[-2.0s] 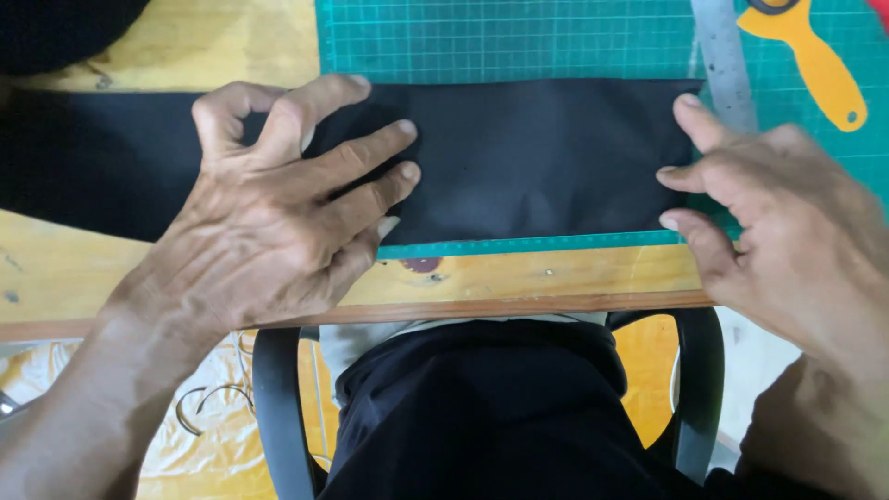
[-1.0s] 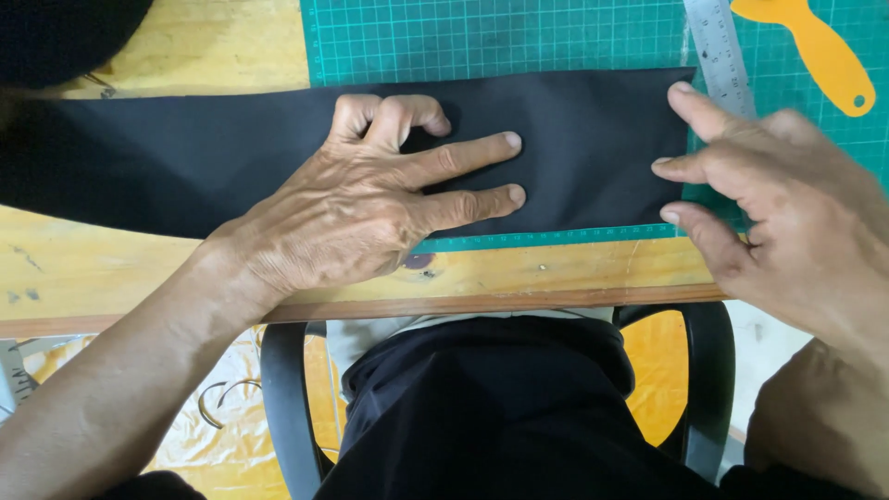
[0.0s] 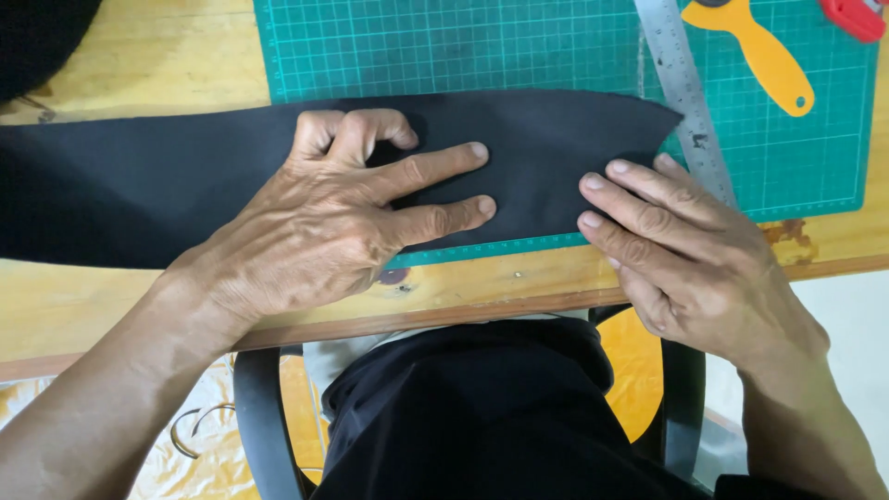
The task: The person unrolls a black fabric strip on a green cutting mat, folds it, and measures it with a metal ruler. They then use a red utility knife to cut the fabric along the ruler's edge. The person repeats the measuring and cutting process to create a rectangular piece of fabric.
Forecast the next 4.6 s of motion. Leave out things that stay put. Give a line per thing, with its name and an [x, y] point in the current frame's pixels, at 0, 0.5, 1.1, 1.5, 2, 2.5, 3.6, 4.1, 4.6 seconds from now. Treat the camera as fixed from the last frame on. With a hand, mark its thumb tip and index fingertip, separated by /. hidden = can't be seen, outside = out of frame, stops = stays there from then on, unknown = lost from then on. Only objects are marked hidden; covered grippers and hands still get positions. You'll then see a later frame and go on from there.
black fabric strip: [438, 183] [453, 183] [458, 185] [458, 181] [463, 182] [451, 188] [388, 174] [397, 160] [316, 197]
left hand: [401, 277]/[489, 202] [390, 254]/[494, 203] [396, 249]/[491, 202] [399, 261]/[488, 202] [405, 267]/[490, 201] [405, 263]/[492, 206] [330, 243]/[338, 204] [284, 261]/[320, 206] [278, 262]/[317, 209]
right hand: [610, 244]/[581, 218] [637, 213]/[629, 201] [650, 215]/[634, 198] [684, 213]/[644, 197] [653, 197]/[645, 186] [602, 215]/[627, 198] [616, 212]/[619, 179] [651, 190]/[651, 168] unknown

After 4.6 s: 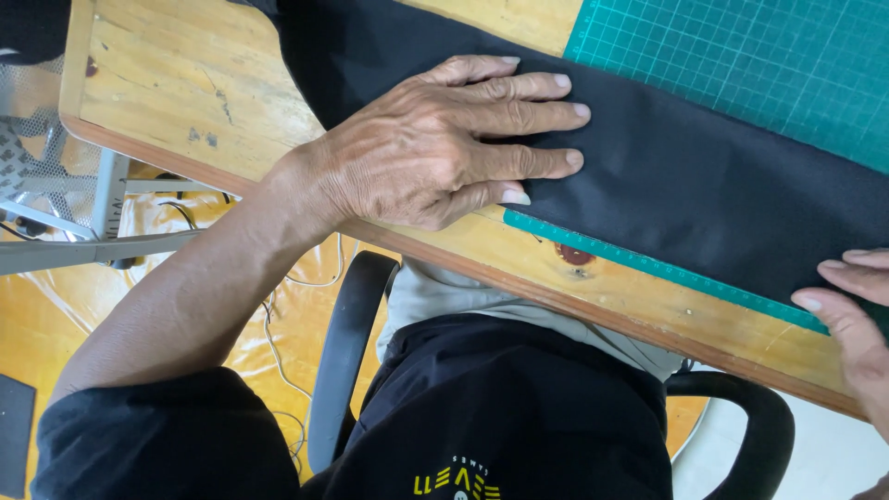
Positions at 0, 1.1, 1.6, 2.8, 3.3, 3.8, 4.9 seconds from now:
black fabric strip: [597, 153] [629, 146] [640, 138] [578, 147] [584, 141] [576, 138] [578, 149]
left hand: [528, 195]/[581, 164] [553, 195]/[608, 150] [562, 189]/[611, 144] [544, 166]/[564, 125] [534, 180]/[554, 129] [533, 186]/[552, 132] [555, 163]/[568, 125]

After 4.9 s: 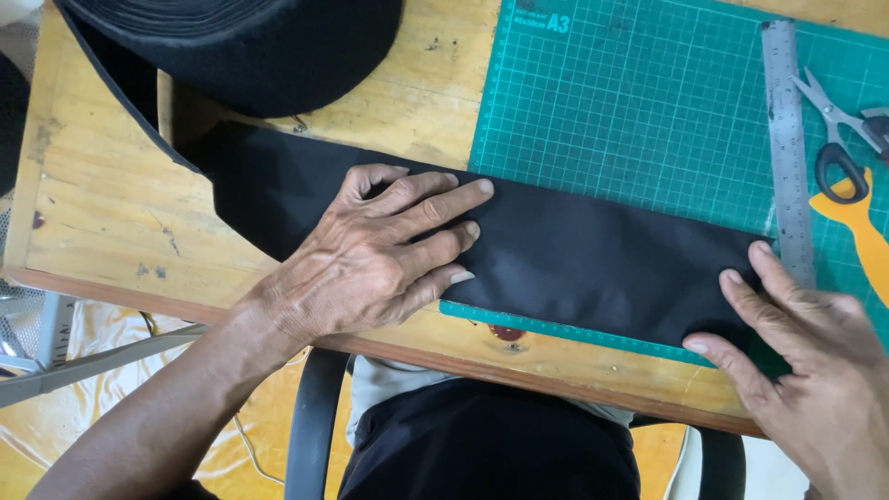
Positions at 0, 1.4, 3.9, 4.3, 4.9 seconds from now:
red utility knife: [879, 132] outside hidden [794, 48] [589, 20]
left hand: [468, 274]/[475, 238] [484, 269]/[495, 229] [459, 280]/[471, 245] [458, 275]/[468, 242] [464, 259]/[473, 232]
right hand: [697, 341]/[730, 276] outside unknown

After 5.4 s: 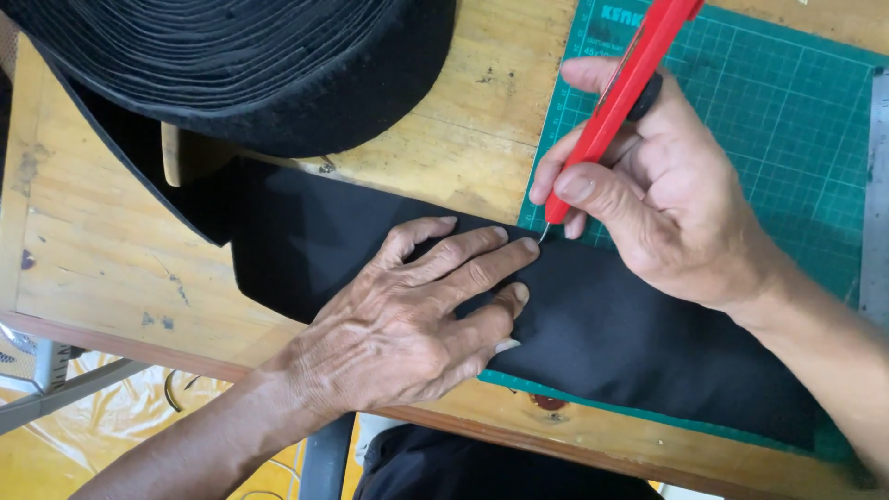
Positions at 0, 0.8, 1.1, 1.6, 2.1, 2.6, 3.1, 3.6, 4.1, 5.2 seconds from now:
black fabric strip: [542, 308] [535, 309] [531, 310] [525, 304] [524, 296] [541, 304] [540, 316] [543, 323] stops
red utility knife: [621, 97] [628, 90] [621, 98] [634, 92] [639, 88] [620, 94] [607, 113] [604, 117] stops
left hand: [515, 329]/[515, 303] [507, 318]/[513, 296] [498, 313]/[509, 297] [493, 308]/[498, 296] [497, 294]/[500, 288] [507, 318]/[512, 296] [510, 342]/[513, 303] [514, 352]/[515, 308] [510, 351]/[512, 309] [507, 347]/[512, 306]
right hand: [564, 179]/[568, 78] [576, 172]/[574, 62] [574, 179]/[571, 72] [572, 183]/[568, 115] [568, 186]/[569, 127] stops

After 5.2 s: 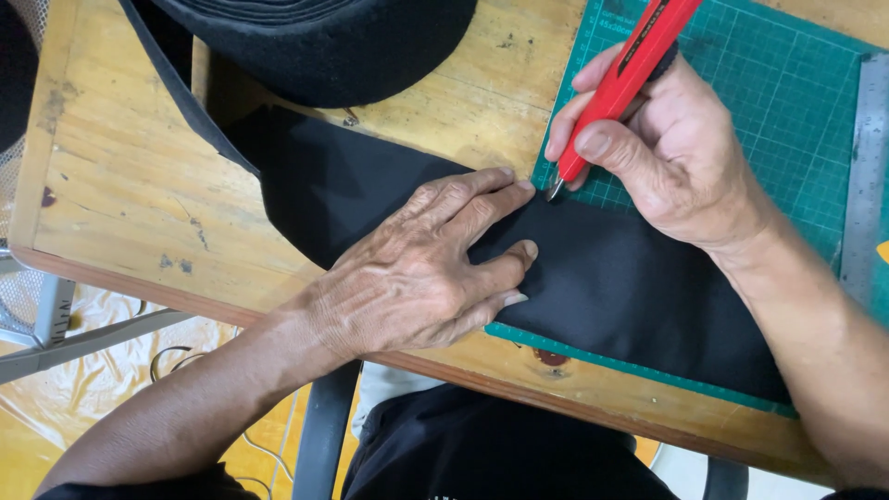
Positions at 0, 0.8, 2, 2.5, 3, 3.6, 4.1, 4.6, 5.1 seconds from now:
red utility knife: [625, 76] [625, 76] [688, 101] [691, 98] [809, 103] [595, 460] [581, 462] [574, 461] [569, 460]
right hand: [584, 137]/[581, 86] [576, 142]/[587, 85] [647, 174]/[633, 113] [636, 149]/[645, 87] [794, 224]/[751, 176] [525, 376]/[560, 362] [508, 376]/[545, 362] stops

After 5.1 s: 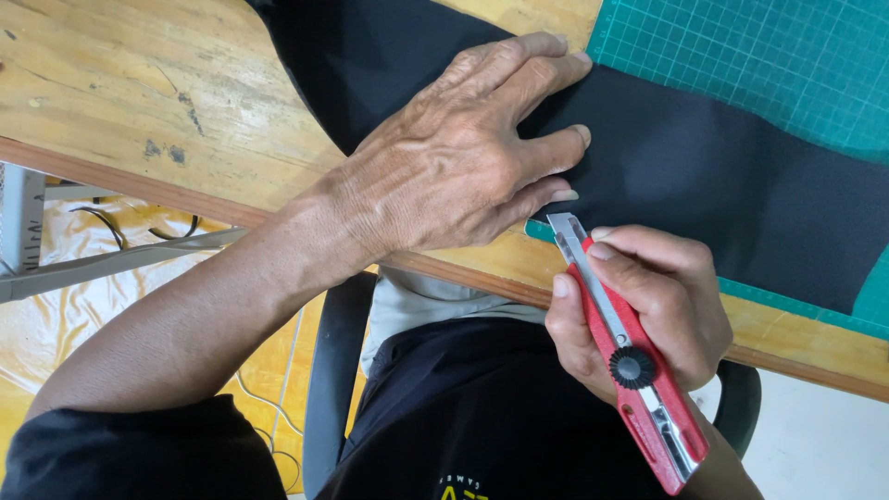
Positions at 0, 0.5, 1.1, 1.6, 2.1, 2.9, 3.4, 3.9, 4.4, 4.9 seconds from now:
black fabric strip: [599, 147] [596, 146] [593, 148] [591, 154] [593, 155] [587, 156] [601, 163] [586, 148] [613, 156] [671, 118]
red utility knife: [628, 353] [629, 354] [572, 358] [535, 360] [531, 366] outside outside outside outside outside
left hand: [575, 188]/[568, 144] [576, 189]/[565, 144] [577, 189]/[556, 148] [565, 190]/[547, 151] [563, 180]/[547, 148] [519, 210]/[573, 142] [531, 217]/[590, 142] [537, 298]/[567, 137] [575, 229]/[595, 146] [629, 212]/[642, 109]
right hand: [557, 266]/[594, 252] [555, 269]/[592, 255] [543, 265]/[565, 251] [530, 265]/[537, 259] [525, 276]/[532, 266] outside outside outside outside outside

